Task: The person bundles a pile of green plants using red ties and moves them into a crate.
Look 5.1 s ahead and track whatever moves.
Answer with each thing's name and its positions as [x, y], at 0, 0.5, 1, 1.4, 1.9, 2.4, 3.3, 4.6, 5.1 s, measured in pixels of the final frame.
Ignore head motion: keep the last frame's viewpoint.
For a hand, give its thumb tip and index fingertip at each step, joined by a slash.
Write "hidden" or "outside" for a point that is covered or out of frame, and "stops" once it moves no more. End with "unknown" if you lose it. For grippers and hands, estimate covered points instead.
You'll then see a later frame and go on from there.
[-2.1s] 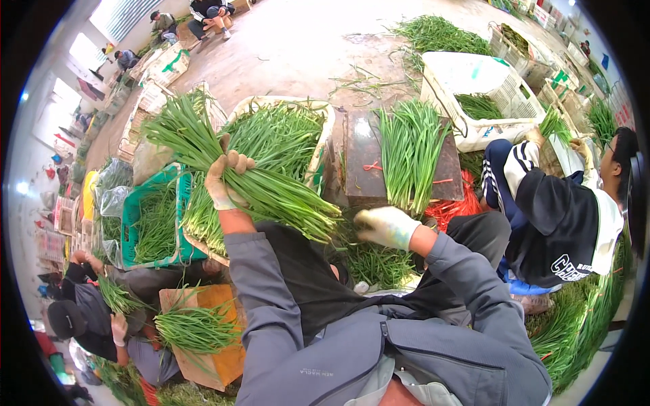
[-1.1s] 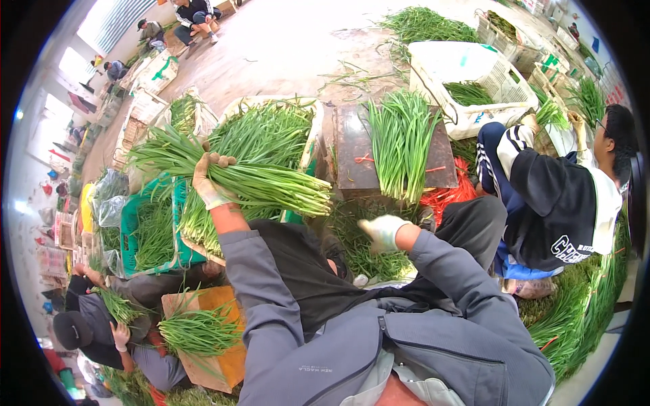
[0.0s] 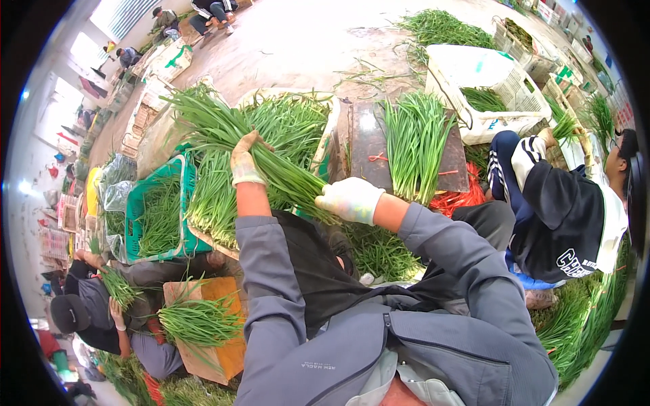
bunch of green chives: [254, 157] [256, 163] [256, 163] [249, 164] [243, 168] [258, 162] [258, 163] [254, 162] [252, 167]
left hand: [251, 131]/[256, 133] [232, 140]/[238, 142] [225, 147]/[235, 148] [228, 148]/[238, 149] [214, 161]/[224, 157] [214, 162]/[224, 156] [217, 154]/[228, 153] [231, 144]/[240, 144] [226, 145]/[233, 142]
right hand: [329, 208]/[326, 203] [346, 225]/[355, 214] [340, 190]/[340, 176] [327, 189]/[323, 169] [368, 215]/[358, 207] [327, 171]/[321, 169] [350, 146]/[347, 138] [340, 198]/[337, 187] [370, 202]/[367, 196]

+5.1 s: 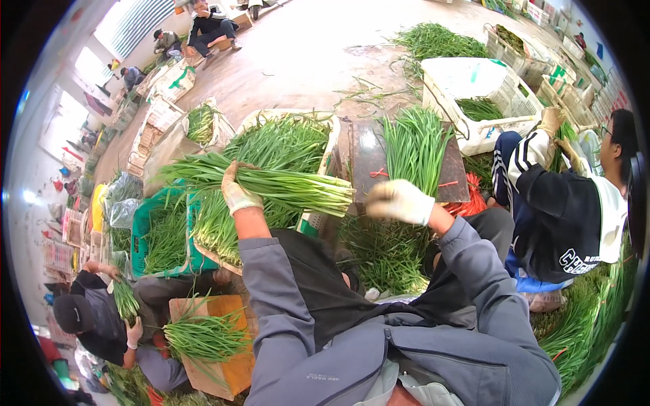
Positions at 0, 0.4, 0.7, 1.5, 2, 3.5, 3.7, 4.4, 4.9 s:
bunch of green chives: [258, 184] [264, 178] [263, 177] [265, 179] [268, 177] [345, 163] [360, 162] [289, 155] [283, 160]
left hand: [232, 162]/[240, 160] [229, 165]/[232, 147] [234, 164]/[236, 144] [239, 163]/[243, 139] [235, 162]/[241, 139] [308, 152]/[339, 148] [354, 177]/[350, 157] [283, 140]/[279, 125] [265, 143]/[266, 133]
right hand: [372, 214]/[369, 209] [360, 195]/[355, 187] [358, 204]/[357, 200] [352, 214]/[351, 211] [361, 216]/[355, 208] [352, 200]/[346, 182] [356, 185]/[353, 170] [353, 190]/[354, 177] [411, 211]/[406, 213]

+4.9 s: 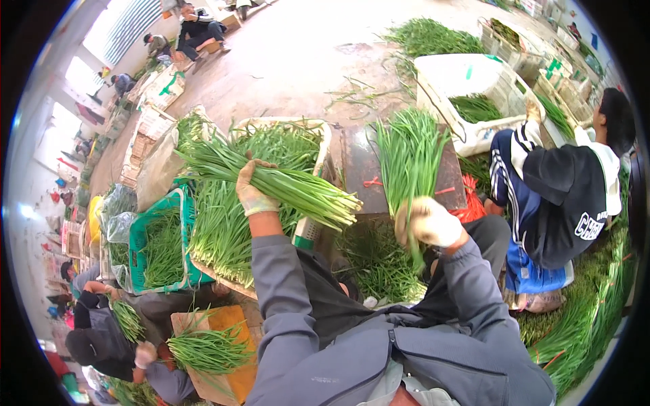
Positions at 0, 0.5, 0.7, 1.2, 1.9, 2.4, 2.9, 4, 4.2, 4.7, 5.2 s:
bunch of green chives: [270, 180] [264, 186] [261, 183] [255, 184] [263, 182] [265, 182] [249, 188] [241, 195] [249, 194] [242, 200] [250, 186]
left hand: [251, 164]/[251, 151] [244, 169]/[243, 156] [232, 171]/[231, 160] [233, 174]/[229, 159] [239, 175]/[227, 160] [246, 174]/[235, 155] [226, 177]/[220, 164] [210, 183]/[213, 175] [214, 183]/[215, 160] [205, 189]/[206, 165] [218, 179]/[223, 174]
right hand: [404, 234]/[398, 235] [381, 188]/[381, 183] [406, 213]/[405, 206] [348, 199]/[346, 192] [341, 189]/[346, 187] [336, 186]/[332, 178] [363, 222]/[366, 213] [386, 268]/[378, 260] [358, 208]/[355, 203] [390, 236]/[383, 232] [317, 226]/[328, 214]

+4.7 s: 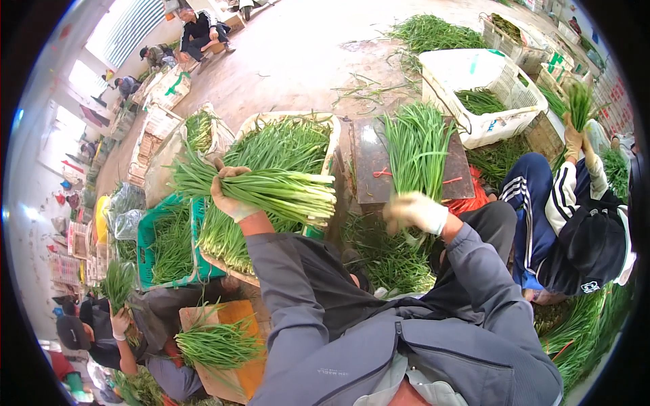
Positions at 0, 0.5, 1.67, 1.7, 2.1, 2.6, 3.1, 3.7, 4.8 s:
bunch of green chives: [254, 188] [262, 175] [271, 168] [271, 168] [279, 164] [282, 166] [285, 168] [397, 128] [414, 153]
left hand: [218, 177]/[218, 155] [230, 168]/[235, 164] [263, 154]/[270, 153] [265, 154]/[271, 153] [280, 152]/[283, 150] [284, 151]/[286, 148] [277, 151]/[281, 151] [396, 119]/[384, 121] [409, 181]/[393, 172]
right hand: [401, 220]/[394, 217] [330, 210]/[341, 198] [334, 203]/[322, 193] [334, 200]/[325, 191] [332, 193]/[319, 176] [340, 196]/[336, 188] [386, 205]/[383, 167] [407, 185]/[424, 158] [437, 183]/[441, 179]

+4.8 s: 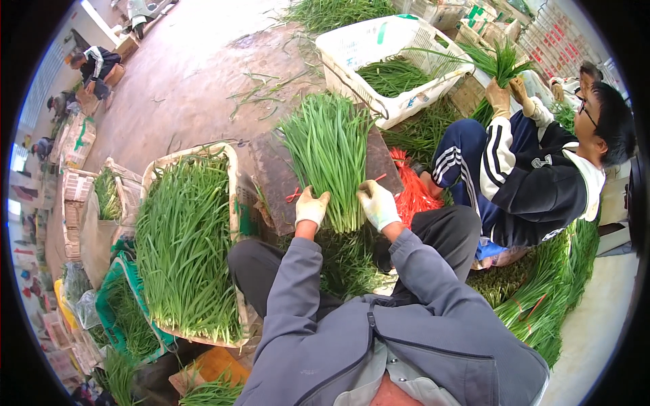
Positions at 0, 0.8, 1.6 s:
left hand: [329, 192]/[310, 184] [311, 204]/[297, 194] [208, 315]/[178, 302]
right hand: [360, 192]/[365, 184] [371, 177]/[370, 175] [316, 203]/[311, 201]

